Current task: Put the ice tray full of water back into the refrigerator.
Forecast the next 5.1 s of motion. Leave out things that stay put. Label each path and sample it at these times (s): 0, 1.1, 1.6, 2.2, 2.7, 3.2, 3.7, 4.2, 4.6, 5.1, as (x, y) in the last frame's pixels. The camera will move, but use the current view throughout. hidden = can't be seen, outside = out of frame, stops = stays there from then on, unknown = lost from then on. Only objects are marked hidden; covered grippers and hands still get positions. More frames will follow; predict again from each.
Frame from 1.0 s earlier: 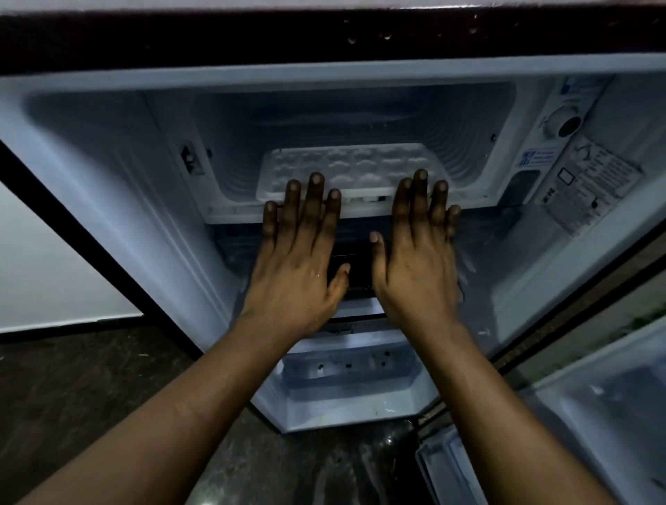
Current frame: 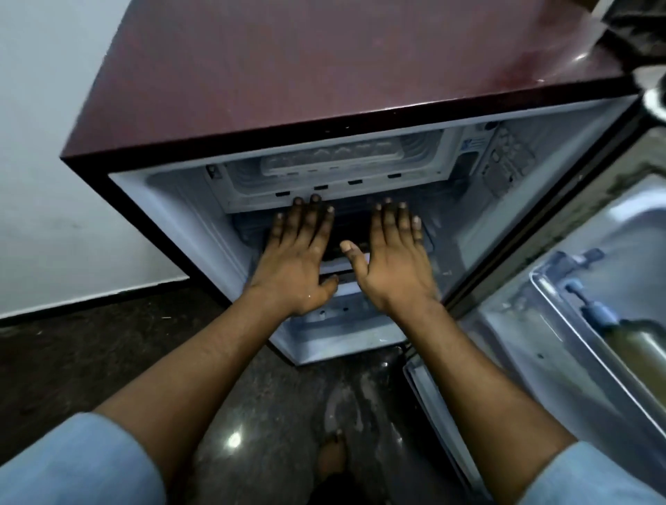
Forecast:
maroon refrigerator door: (578, 333) (578, 333) (578, 333) (558, 345) (503, 341) (459, 304) (436, 283) (425, 262) (429, 255) (429, 257)

